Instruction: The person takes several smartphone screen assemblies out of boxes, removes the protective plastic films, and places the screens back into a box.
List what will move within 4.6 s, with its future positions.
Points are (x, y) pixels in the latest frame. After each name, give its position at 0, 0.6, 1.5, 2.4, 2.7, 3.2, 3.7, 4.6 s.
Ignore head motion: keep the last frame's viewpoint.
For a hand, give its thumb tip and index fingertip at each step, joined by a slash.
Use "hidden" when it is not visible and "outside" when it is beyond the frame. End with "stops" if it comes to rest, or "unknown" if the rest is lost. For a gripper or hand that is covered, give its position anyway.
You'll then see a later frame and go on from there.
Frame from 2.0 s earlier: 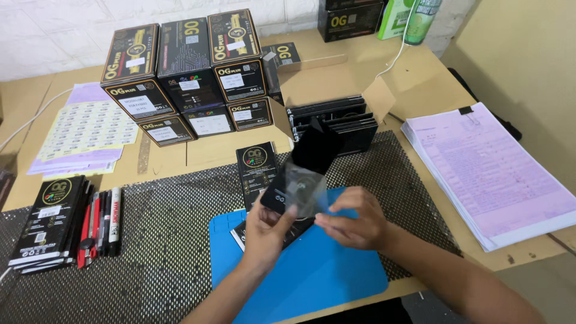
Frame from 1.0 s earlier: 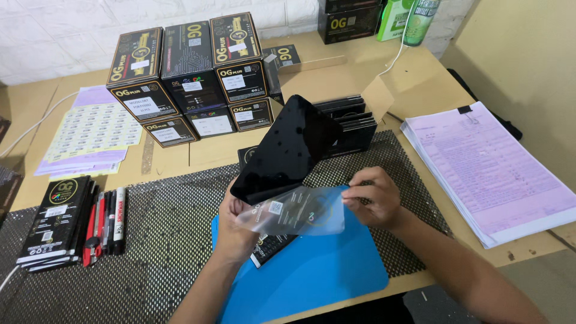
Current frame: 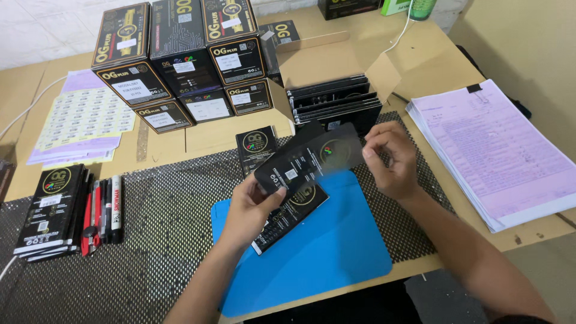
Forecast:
black phone screen assembly: (301, 160) (318, 195) (325, 172) (317, 157) (317, 156) (317, 160) (334, 168) (360, 134)
clear printed protective film: (313, 161) (319, 174) (326, 171) (317, 157) (317, 156) (317, 160) (334, 168) (360, 134)
black OG screen sleeve: (286, 212) (286, 212) (286, 212) (286, 212) (286, 212) (286, 212) (286, 212) (292, 201)
left hand: (285, 192)/(284, 180) (275, 186)/(289, 192) (280, 183)/(293, 183) (280, 182)/(293, 163) (279, 182)/(292, 163) (279, 185)/(293, 167) (298, 193)/(312, 179) (316, 210)/(290, 171)
right hand: (365, 144)/(367, 150) (366, 148)/(368, 160) (371, 140)/(373, 150) (317, 218)/(299, 195) (327, 187)/(311, 167) (352, 150)/(345, 121) (351, 149)/(339, 146) (383, 128)/(403, 104)

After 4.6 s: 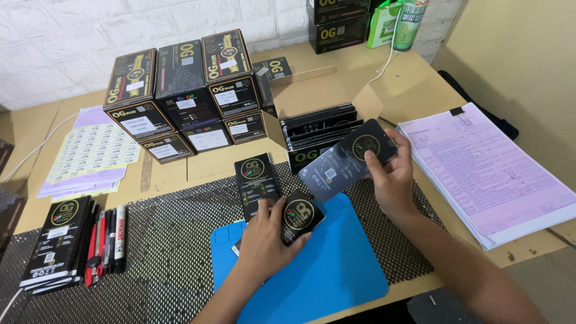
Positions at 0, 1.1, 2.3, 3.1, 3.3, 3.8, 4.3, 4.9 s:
black phone screen assembly: (348, 160) (329, 179) hidden hidden hidden hidden hidden hidden
clear printed protective film: (348, 160) (329, 179) hidden hidden hidden hidden hidden hidden
black OG screen sleeve: (284, 227) (279, 220) (346, 103) (336, 108) hidden hidden hidden hidden
black OG screen sleeve: (257, 184) (257, 184) (257, 184) (257, 184) (271, 178) (247, 184) (300, 217) (292, 219)
left hand: (310, 234)/(285, 197) (318, 229)/(288, 187) (300, 121)/(306, 110) (340, 143)/(328, 114) (293, 172)/(275, 160) (248, 199)/(236, 185) (286, 229)/(277, 207) (308, 239)/(301, 195)
right hand: (369, 153)/(386, 131) (348, 174)/(357, 153) (352, 159)/(344, 152) (339, 178)/(327, 187) (339, 179)/(327, 185) (335, 176)/(322, 182) (337, 189)/(333, 170) (331, 202)/(320, 198)

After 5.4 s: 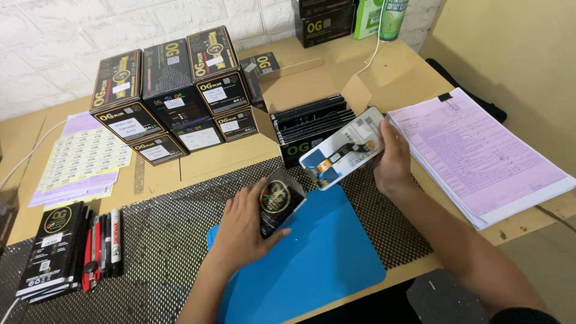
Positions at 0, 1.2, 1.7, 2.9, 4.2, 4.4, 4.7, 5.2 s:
black OG screen sleeve: (268, 212) (244, 208) stops
black phone screen assembly: (344, 148) (322, 208) (294, 183) (305, 170) (350, 119) (346, 121) (335, 128) (304, 157)
left hand: (292, 229)/(265, 180) (301, 225)/(313, 212) (306, 230)/(298, 198) (307, 231)/(323, 239) (314, 235)/(306, 215) (320, 246)/(325, 242) (318, 252)/(323, 244) (314, 244)/(312, 234)
right hand: (385, 123)/(391, 146) (340, 168)/(332, 178) (316, 212)/(303, 202) (322, 207)/(310, 192) (353, 155)/(349, 139) (352, 155)/(347, 141) (342, 161)/(337, 146) (319, 192)/(312, 182)

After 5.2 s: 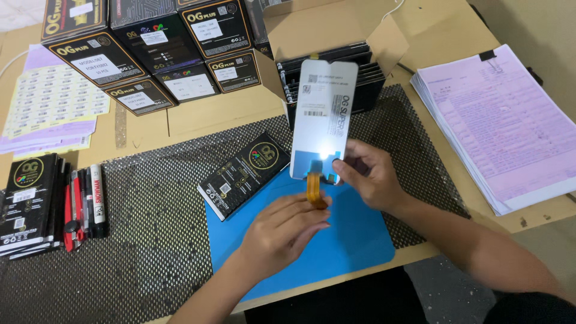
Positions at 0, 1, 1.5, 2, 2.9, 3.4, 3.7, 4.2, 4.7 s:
black phone screen assembly: (323, 121) (307, 167) (309, 168) (289, 147) (280, 128) (269, 124) (274, 125) (257, 120) (302, 159)
clear printed protective film: hidden hidden hidden (289, 147) (294, 173) (306, 171) (301, 185) (296, 175) (310, 157)
left hand: (328, 228)/(327, 217) (315, 206)/(323, 197) (277, 197)/(297, 180) (253, 170)/(251, 171) (280, 178)/(263, 148) (278, 182)/(248, 148) (277, 190)/(247, 150) (261, 178)/(225, 139) (284, 189)/(277, 151)
right hand: (336, 164)/(327, 151) (330, 190)/(312, 184) (330, 185)/(310, 184) (347, 139)/(344, 129) (332, 196)/(330, 195) (373, 146)/(369, 144) (363, 159)/(361, 155) (350, 175)/(347, 173) (365, 131)/(366, 131)

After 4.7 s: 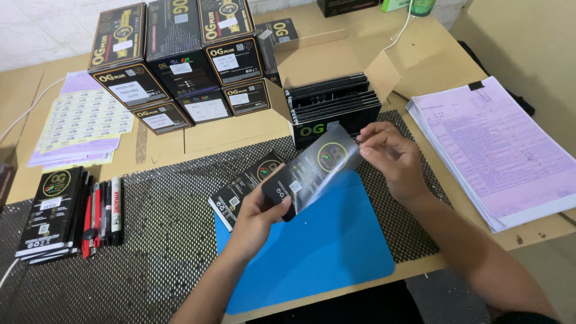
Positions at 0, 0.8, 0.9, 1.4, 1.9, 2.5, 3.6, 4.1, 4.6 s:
black OG screen sleeve: (241, 192) (241, 192) (241, 192) (241, 192) (241, 192) (241, 192) (268, 191) (277, 194) (286, 192)
black phone screen assembly: (306, 173) (327, 194) (327, 191) (321, 169) (314, 157) (318, 166) (361, 132) (343, 152) hidden
clear printed protective film: (313, 171) (320, 181) (322, 181) (323, 168) (314, 157) (318, 166) (361, 132) (343, 152) hidden
left hand: (289, 199)/(283, 165) (275, 192)/(292, 192) (277, 195)/(292, 193) (280, 186)/(298, 193) (282, 189)/(289, 161) (283, 197)/(294, 171) (294, 209)/(269, 157) (314, 209)/(287, 161) (327, 221)/(292, 160)
right hand: (363, 148)/(364, 148) (366, 147)/(367, 148) (367, 147)/(366, 148) (369, 142)/(368, 142) (321, 227)/(299, 199) (345, 156)/(337, 130) (390, 125)/(409, 105) (372, 145)/(390, 123) (318, 191)/(317, 165)

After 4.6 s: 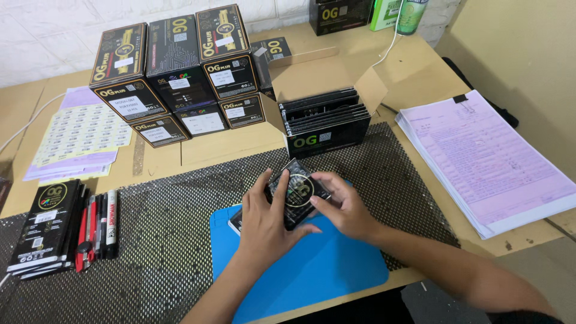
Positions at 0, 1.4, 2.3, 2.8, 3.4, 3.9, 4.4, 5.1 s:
black OG screen sleeve: (281, 202) (339, 97) hidden hidden hidden hidden hidden hidden
black OG cardboard box with flap lid: (325, 123) (331, 119) (322, 120) (313, 217) (316, 219) (312, 214) (315, 215) (322, 207)
left hand: (321, 232)/(287, 172) (325, 105)/(327, 96) (318, 147)/(330, 120) (320, 246)/(328, 226) (266, 214)/(253, 184) (259, 245)/(279, 224) (299, 266)/(299, 230) (311, 256)/(260, 183)
right hand: (312, 202)/(311, 177) (357, 118)/(368, 106) (332, 146)/(344, 119) (332, 249)/(339, 227) (346, 189)/(334, 169) (385, 221)/(363, 221) (365, 233)/(366, 229) (367, 220)/(370, 180)

